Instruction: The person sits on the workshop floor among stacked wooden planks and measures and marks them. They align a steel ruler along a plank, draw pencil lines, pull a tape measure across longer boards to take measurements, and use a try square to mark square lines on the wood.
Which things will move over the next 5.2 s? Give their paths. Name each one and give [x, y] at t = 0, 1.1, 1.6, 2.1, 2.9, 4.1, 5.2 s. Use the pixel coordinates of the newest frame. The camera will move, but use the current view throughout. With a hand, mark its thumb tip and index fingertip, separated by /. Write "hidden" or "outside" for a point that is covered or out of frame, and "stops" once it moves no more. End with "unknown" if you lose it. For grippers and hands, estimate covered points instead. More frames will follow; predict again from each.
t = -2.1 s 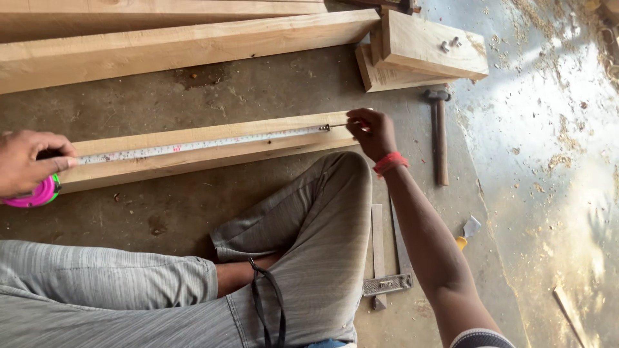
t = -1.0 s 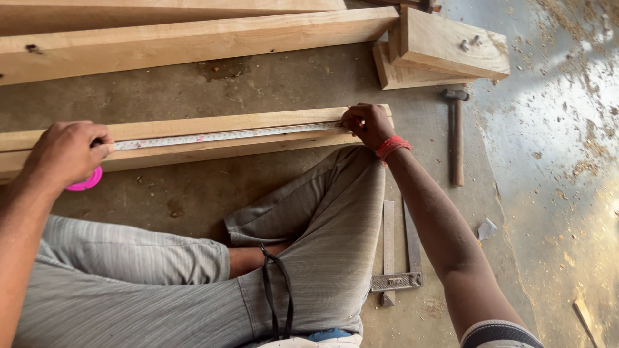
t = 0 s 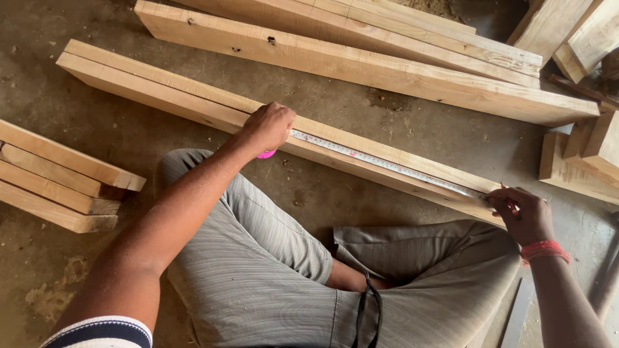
pink tape measure: [266, 151] [262, 154] [272, 154] hidden hidden [269, 154] [138, 287]
red pencil: [511, 205] hidden [343, 148] [314, 147] [314, 146] [348, 170] [436, 253]
left hand: [287, 123]/[288, 125] [283, 133]/[285, 130] [284, 121]/[288, 123] [287, 124]/[288, 124] [287, 126]/[288, 124] [282, 123]/[286, 127] [139, 245]/[136, 236]
right hand: [493, 199]/[488, 191] [521, 189]/[513, 176] [331, 142]/[327, 139] [300, 143]/[299, 139] [299, 143]/[299, 139] [334, 160]/[327, 158] [427, 235]/[419, 229]

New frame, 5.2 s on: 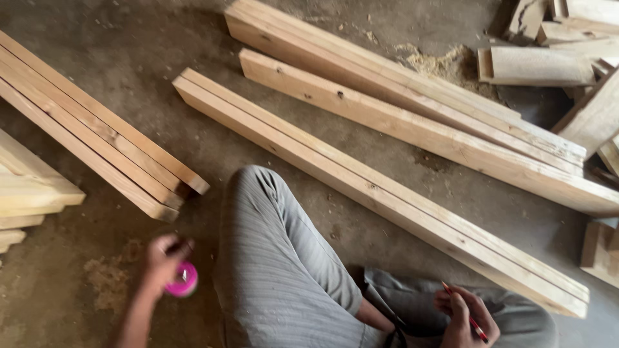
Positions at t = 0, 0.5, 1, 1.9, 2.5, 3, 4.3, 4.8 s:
red pencil: [466, 313] outside outside outside hidden hidden [490, 299] [492, 299]
dark steel try square: outside outside outside outside outside [618, 300] [526, 255] [526, 250]
right hand: [458, 292]/[450, 286] outside outside outside outside [575, 338]/[571, 342] [492, 277]/[488, 280] [494, 277]/[489, 280]

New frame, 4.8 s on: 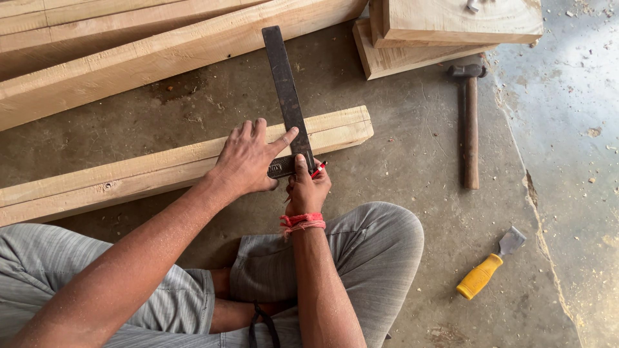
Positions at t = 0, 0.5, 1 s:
red pencil: [313, 174] [384, 142] [324, 125]
right hand: [301, 155]/[302, 160] [377, 137]/[355, 137] [319, 126]/[320, 121]

